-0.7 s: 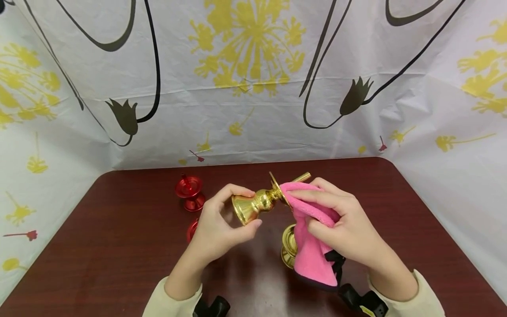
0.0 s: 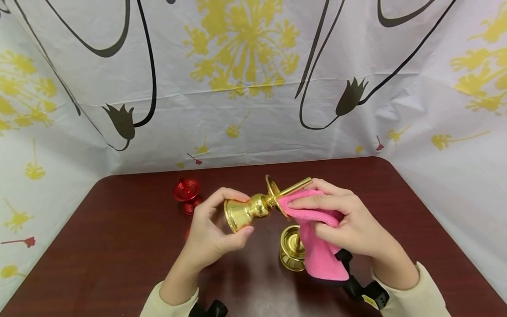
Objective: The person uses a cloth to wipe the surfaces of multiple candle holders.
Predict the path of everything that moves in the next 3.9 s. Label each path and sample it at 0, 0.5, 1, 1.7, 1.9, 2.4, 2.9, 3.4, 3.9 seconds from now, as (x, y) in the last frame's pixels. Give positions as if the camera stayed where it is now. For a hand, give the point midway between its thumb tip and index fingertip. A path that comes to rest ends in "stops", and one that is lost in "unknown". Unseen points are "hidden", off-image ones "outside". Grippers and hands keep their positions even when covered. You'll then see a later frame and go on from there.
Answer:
gold candle holder: (261, 206) (263, 210) (261, 208) (258, 204) (255, 203) (255, 202) (255, 202) (248, 197) (253, 198)
pink cloth with black trim: (317, 233) (315, 232) (324, 225) (315, 230) (315, 233) (325, 228) (312, 239) (318, 230) (304, 239)
left hand: (255, 216) (258, 218) (255, 215) (253, 212) (250, 210) (251, 210) (250, 211) (244, 206) (249, 208)
right hand: (310, 215) (307, 209) (322, 193) (307, 206) (307, 205) (324, 192) (305, 207) (319, 195) (299, 207)

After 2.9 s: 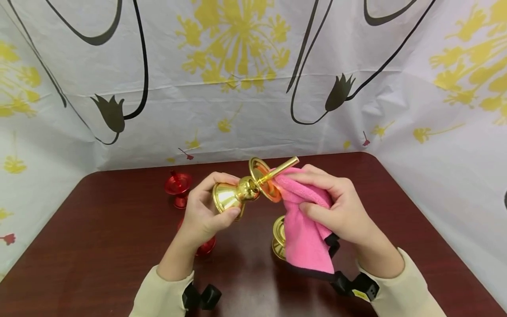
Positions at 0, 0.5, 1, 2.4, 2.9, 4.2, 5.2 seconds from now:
gold candle holder: (250, 188) (242, 183) (248, 184) (258, 196) (267, 228) (244, 211) (238, 201)
pink cloth with black trim: (306, 222) (311, 212) (298, 221) (305, 215) (324, 235) (322, 222) (289, 227)
left hand: (245, 196) (239, 192) (244, 194) (250, 205) (257, 231) (237, 214) (232, 205)
right hand: (298, 191) (312, 178) (293, 192) (300, 197) (310, 218) (318, 203) (284, 212)

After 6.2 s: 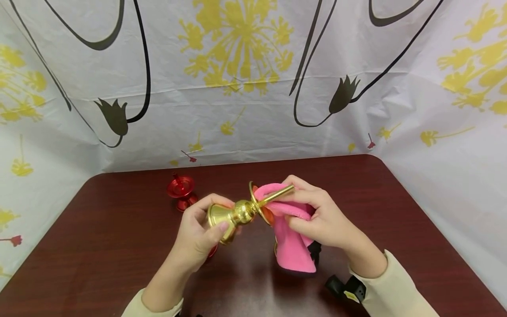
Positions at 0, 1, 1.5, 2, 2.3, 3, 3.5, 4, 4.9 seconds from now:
gold candle holder: (245, 211) (243, 202) (243, 203) (247, 204) (246, 202) (237, 194) (238, 193) (241, 197) (237, 194)
pink cloth with black trim: (288, 228) (288, 230) (283, 230) (275, 223) (272, 221) (270, 227) (269, 227) (266, 225) (267, 231)
left hand: (238, 215) (241, 216) (242, 215) (249, 216) (247, 213) (240, 206) (242, 207) (245, 211) (241, 208)
right hand: (283, 211) (284, 201) (282, 198) (278, 195) (277, 203) (270, 206) (270, 205) (269, 206) (265, 207)

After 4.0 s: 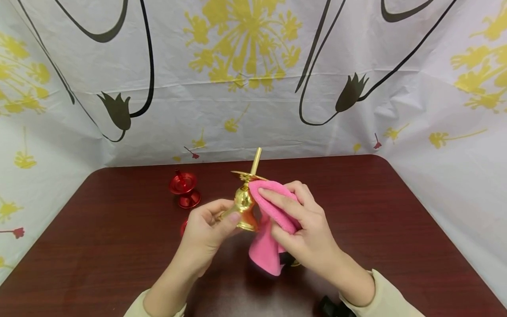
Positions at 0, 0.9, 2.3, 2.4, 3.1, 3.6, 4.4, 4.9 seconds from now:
gold candle holder: (245, 196) (241, 194) (238, 191) (235, 190) (244, 196) stops
pink cloth with black trim: (270, 226) (271, 233) (264, 233) (264, 233) (267, 235) (269, 235) (263, 244) (268, 236)
left hand: (249, 211) (244, 208) (240, 207) (239, 207) (246, 213) stops
right hand: (273, 207) (269, 208) (266, 213) (265, 215) (268, 214) (270, 216) (262, 225) (273, 214)

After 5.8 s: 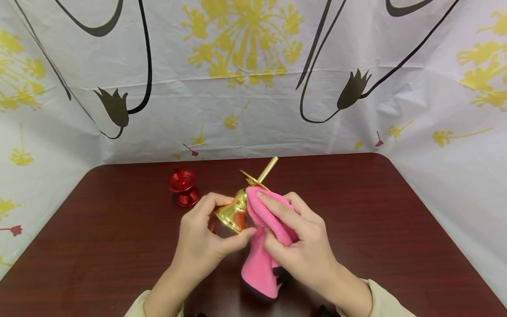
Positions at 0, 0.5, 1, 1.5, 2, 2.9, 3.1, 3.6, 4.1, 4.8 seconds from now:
gold candle holder: (243, 198) (238, 198) (242, 198) (243, 201) (241, 202) (236, 190) (236, 190) (241, 197) (236, 188) (238, 185)
pink cloth with black trim: (262, 240) (267, 241) (275, 235) (275, 224) (276, 234) (274, 236) (272, 236) (269, 226) (274, 229) (258, 238)
left hand: (250, 217) (242, 215) (248, 213) (247, 212) (244, 213) (235, 205) (238, 205) (247, 210) (237, 205) (237, 201)
right hand: (269, 214) (268, 215) (268, 204) (256, 195) (266, 208) (273, 217) (272, 215) (268, 210) (276, 210) (263, 203)

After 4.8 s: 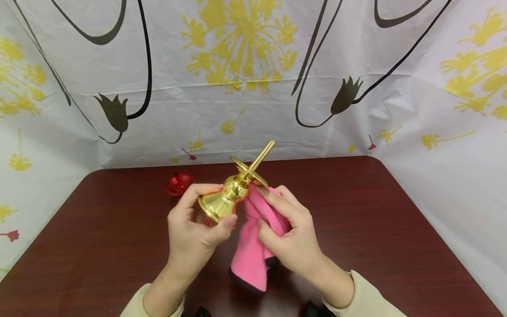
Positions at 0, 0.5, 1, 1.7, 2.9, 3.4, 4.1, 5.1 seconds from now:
gold candle holder: (236, 188) (234, 183) (242, 192) (241, 199) (245, 198) (250, 209) (254, 214) (249, 196)
pink cloth with black trim: (255, 238) (253, 247) (253, 239) (261, 226) (269, 219) (276, 221) (289, 232) (284, 242)
left hand: (235, 203) (236, 199) (246, 205) (249, 211) (251, 210) (255, 216) (262, 220) (252, 212)
right hand: (260, 204) (254, 218) (259, 214) (258, 207) (261, 198) (259, 197) (271, 207) (275, 221)

